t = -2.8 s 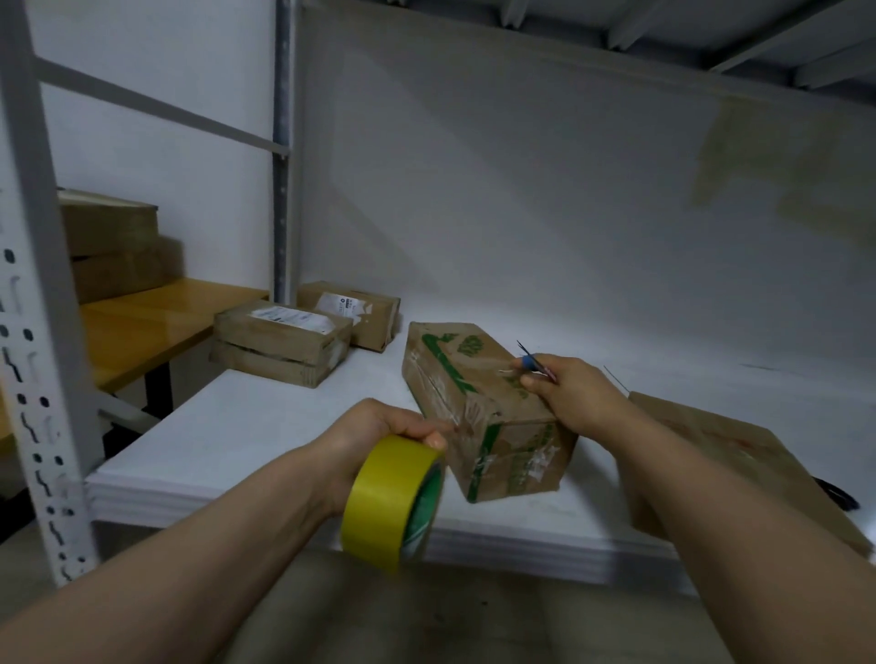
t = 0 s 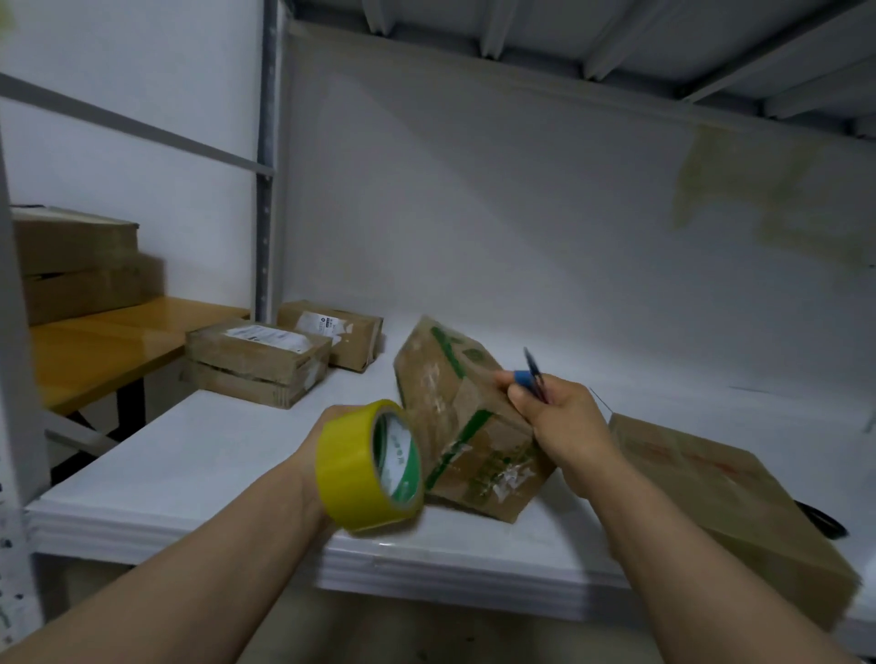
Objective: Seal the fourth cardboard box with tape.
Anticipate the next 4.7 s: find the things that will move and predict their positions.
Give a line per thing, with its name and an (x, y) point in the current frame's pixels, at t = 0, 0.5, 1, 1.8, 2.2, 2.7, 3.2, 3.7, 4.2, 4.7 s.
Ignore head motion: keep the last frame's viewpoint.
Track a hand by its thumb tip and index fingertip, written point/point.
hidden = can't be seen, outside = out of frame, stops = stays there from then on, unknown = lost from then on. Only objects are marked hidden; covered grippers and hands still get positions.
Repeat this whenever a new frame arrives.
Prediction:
long cardboard box with green print: (465, 422) (482, 420) (479, 423) (465, 410) (466, 388) (441, 395) (442, 396) (469, 401) (493, 410) (486, 412)
yellow tape roll: (370, 465) (367, 468) (364, 470) (419, 549) (454, 557) (403, 540) (392, 554) (378, 504) (348, 469) (352, 471)
pink thread snips: (535, 375) (535, 343) (507, 365) (511, 361) (551, 368) (529, 370) (486, 398) (482, 384) (458, 391) (443, 389)
right hand: (513, 386)/(493, 375) (514, 366)/(508, 376) (501, 385)/(485, 380) (504, 379)/(484, 376) (526, 397)/(509, 390) (512, 388)/(505, 402) (469, 414)/(472, 436) (456, 413)/(454, 419) (441, 414)/(422, 407) (450, 410)/(441, 416)

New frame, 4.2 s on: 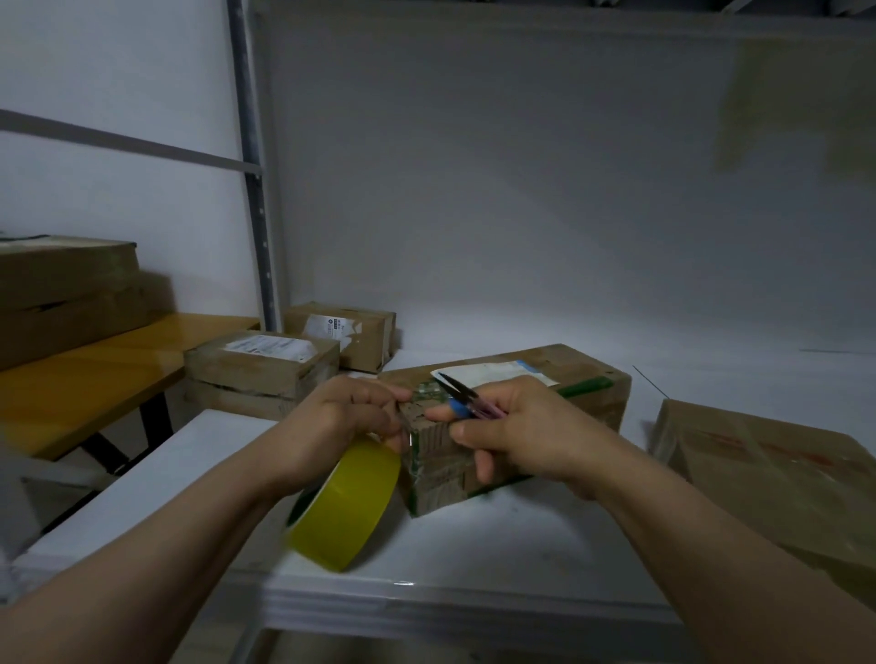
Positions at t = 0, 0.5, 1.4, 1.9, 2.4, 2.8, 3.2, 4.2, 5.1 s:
long cardboard box with green print: (513, 418) (505, 420) (503, 421) (503, 421) (503, 421) (503, 421) (503, 421) (536, 418) (521, 405)
yellow tape roll: (344, 504) (350, 504) (523, 493) (493, 498) (500, 522) (490, 525) (488, 525) (460, 356) (461, 449)
pink thread snips: (469, 397) (451, 397) (531, 398) (507, 412) (500, 422) (484, 425) (479, 424) (529, 299) (485, 358)
left hand: (392, 427)/(407, 449) (395, 421)/(405, 445) (430, 320)/(433, 330) (415, 338)/(418, 343) (408, 342)/(394, 339) (412, 355)/(396, 369) (388, 329)/(399, 321) (420, 376)/(435, 393) (430, 450)/(402, 349)
right hand: (451, 427)/(428, 420) (463, 420)/(451, 430) (496, 443)/(483, 459) (466, 423)/(477, 465) (455, 421)/(479, 463) (445, 432)/(468, 467) (441, 439)/(464, 458) (468, 330)/(485, 359) (449, 355)/(453, 399)

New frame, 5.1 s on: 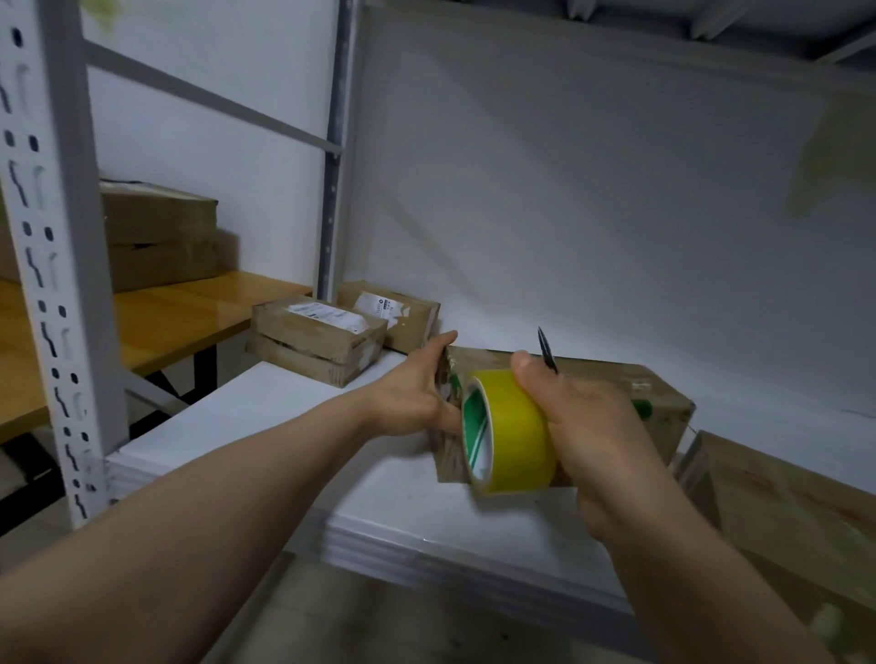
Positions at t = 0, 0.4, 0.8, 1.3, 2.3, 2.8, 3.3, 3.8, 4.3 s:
long cardboard box with green print: (564, 404) (563, 409) (571, 416) (578, 425) (582, 422) (591, 431) (599, 432) stops
yellow tape roll: (508, 431) (505, 461) (503, 469) (485, 492) (467, 474) (476, 486) (473, 502) (469, 500) (480, 480)
pink thread snips: (547, 353) (537, 387) (548, 398) (522, 428) (486, 380) (486, 378) (489, 374) stops
left hand: (469, 431)/(453, 336) (462, 426)/(479, 350) (456, 442)/(478, 362) (502, 415)/(489, 360) (473, 401)/(432, 381) (488, 424)/(470, 425) (450, 457)/(446, 451) (422, 452)/(428, 456) (420, 439)/(434, 454)
right hand: (515, 345)/(511, 384) (514, 380)/(508, 425) (524, 390)/(533, 438) (497, 414)/(505, 470) (461, 387)/(476, 384) (457, 382)/(480, 385) (463, 376)/(483, 377) (463, 380)/(479, 373) (473, 389)/(485, 383)

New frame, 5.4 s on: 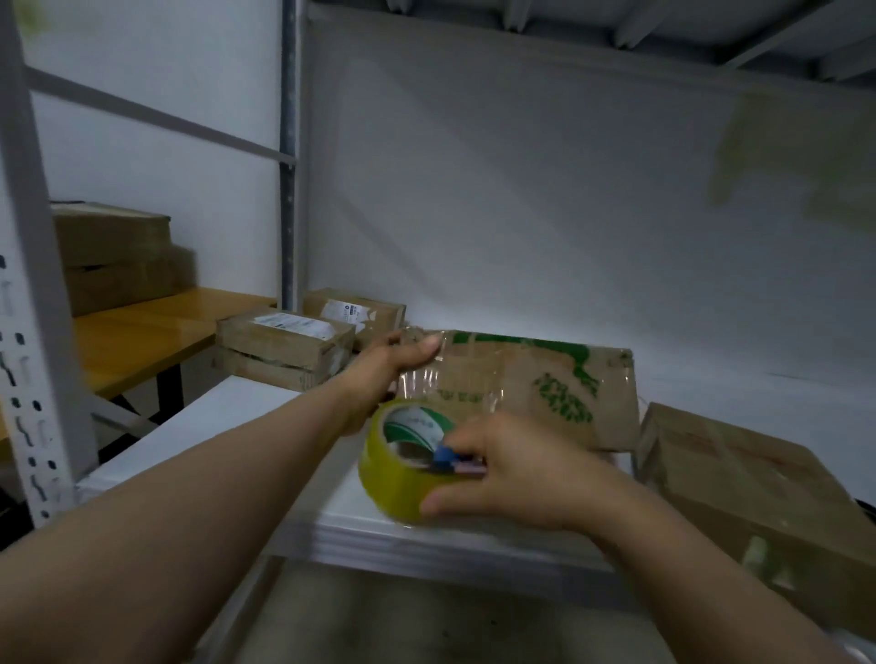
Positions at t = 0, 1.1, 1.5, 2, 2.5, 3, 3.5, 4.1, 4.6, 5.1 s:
long cardboard box with green print: (523, 390) (474, 397) (481, 401) (512, 426) (522, 429) (540, 409) (549, 423) (542, 429) (547, 417) (543, 415)
yellow tape roll: (415, 461) (466, 472) (460, 471) (487, 354) (465, 338) (485, 449) (463, 456) (442, 484) stops
pink thread snips: (458, 467) (513, 430) (507, 434) (568, 316) (516, 305) (528, 399) (480, 357) (470, 356) (488, 402) (478, 401)
left hand: (450, 339)/(429, 349) (391, 325)/(345, 348) (420, 416)/(431, 372) (443, 355)/(440, 377) (459, 436)/(444, 333) (448, 419)/(466, 362) (441, 421)/(479, 349) (462, 421)/(458, 435) (489, 432)/(478, 433) (476, 429)/(465, 437)
right hand: (415, 509)/(438, 491) (479, 442)/(501, 462) (476, 447)/(489, 467) (521, 341)/(534, 357) (492, 286)/(490, 347) (491, 396)/(504, 442) (450, 368)/(453, 365) (446, 385)/(442, 374) (485, 419)/(504, 387) (495, 413)/(507, 395)

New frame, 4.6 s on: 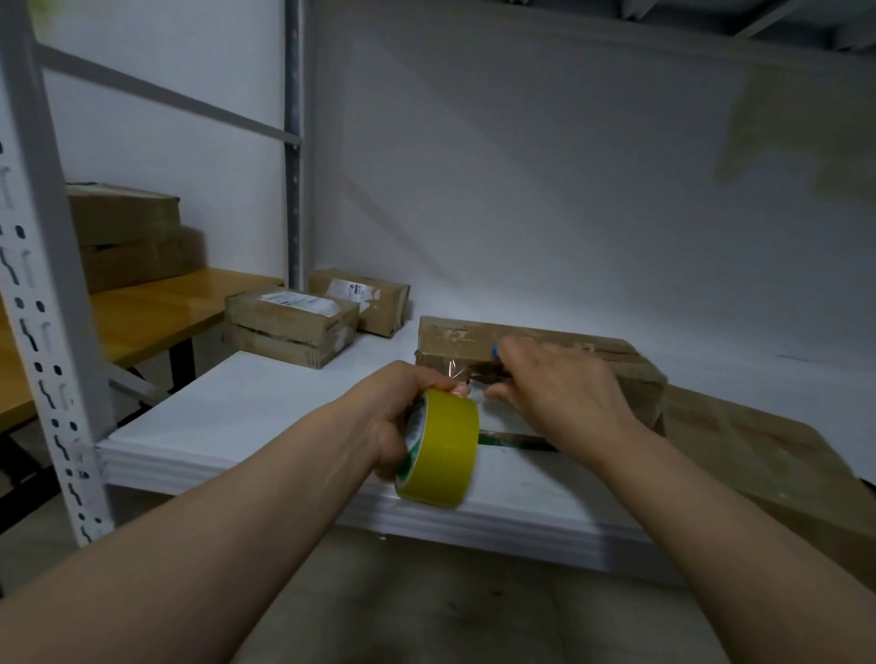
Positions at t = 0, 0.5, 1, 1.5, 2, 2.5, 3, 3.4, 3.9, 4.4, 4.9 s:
long cardboard box with green print: (541, 387) (538, 386) (538, 392) (546, 388) (529, 387) (517, 380) (536, 355) (522, 384) (533, 384) stops
yellow tape roll: (438, 446) (435, 445) (434, 449) (408, 473) (370, 412) (394, 379) (418, 324) (429, 250) (482, 258) (526, 301) (542, 307)
pink thread snips: (486, 375) (476, 374) (504, 314) (456, 346) (596, 306) (582, 338) (455, 447) stops
left hand: (482, 399)/(473, 402) (471, 397)/(461, 405) (476, 400)/(466, 402) (454, 421)/(465, 424) (402, 350)/(418, 360) (421, 330)/(431, 330) (441, 268)/(441, 274) (424, 204)/(419, 215) (452, 233)/(446, 238) (398, 290)/(384, 302) (420, 313)/(410, 322)
right hand: (481, 390)/(500, 360) (492, 385)/(502, 367) (459, 332)/(498, 300) (432, 373)/(450, 340) (591, 311)/(587, 324) (593, 339)/(581, 342) (459, 373)/(464, 383) (467, 338)/(464, 329) (476, 266)/(493, 256) (525, 302)/(508, 256) (551, 296)/(527, 257)

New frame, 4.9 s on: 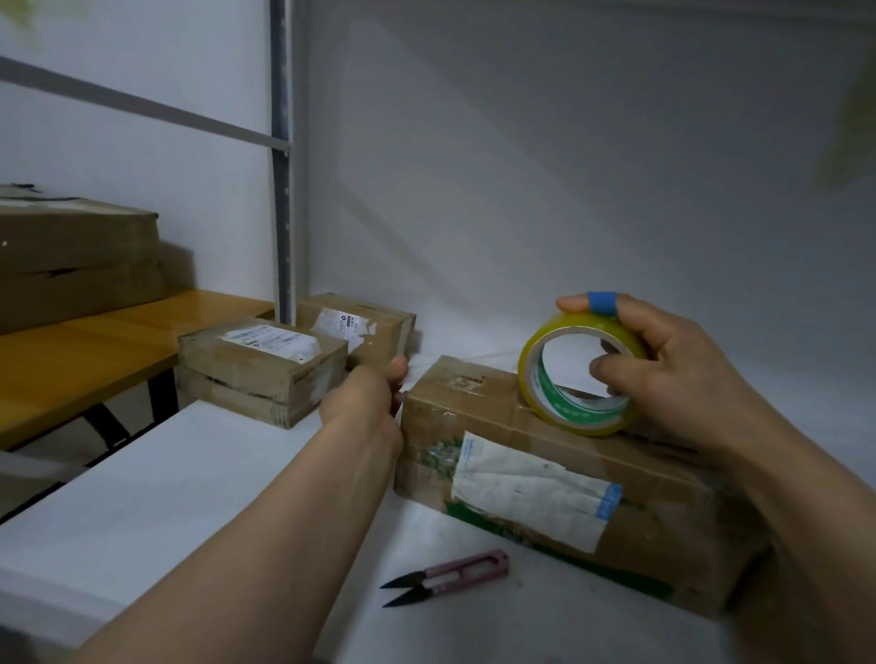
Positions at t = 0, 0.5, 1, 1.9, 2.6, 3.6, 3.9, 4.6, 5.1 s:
long cardboard box with green print: (568, 479) (568, 479) (526, 454) (521, 437) (531, 436) (540, 413) (545, 413) (551, 416) (568, 360)
yellow tape roll: (582, 374) (583, 372) (532, 340) (584, 351) (694, 422) (681, 504) (686, 502) (658, 540) (671, 208)
left hand: (416, 364)/(405, 372) (419, 367)/(396, 354) (493, 415)/(462, 321) (496, 423)/(520, 355) (592, 481)/(590, 384) (627, 463)/(658, 412) (593, 462)/(635, 388) (608, 448)/(607, 395) (570, 241)/(566, 240)
right hand: (596, 357)/(560, 302) (589, 369)/(563, 300) (519, 367)/(544, 274) (592, 332)/(589, 333) (665, 329)/(672, 367) (674, 422)/(656, 454) (678, 419)/(666, 454) (639, 447)/(627, 489) (747, 63)/(645, 160)

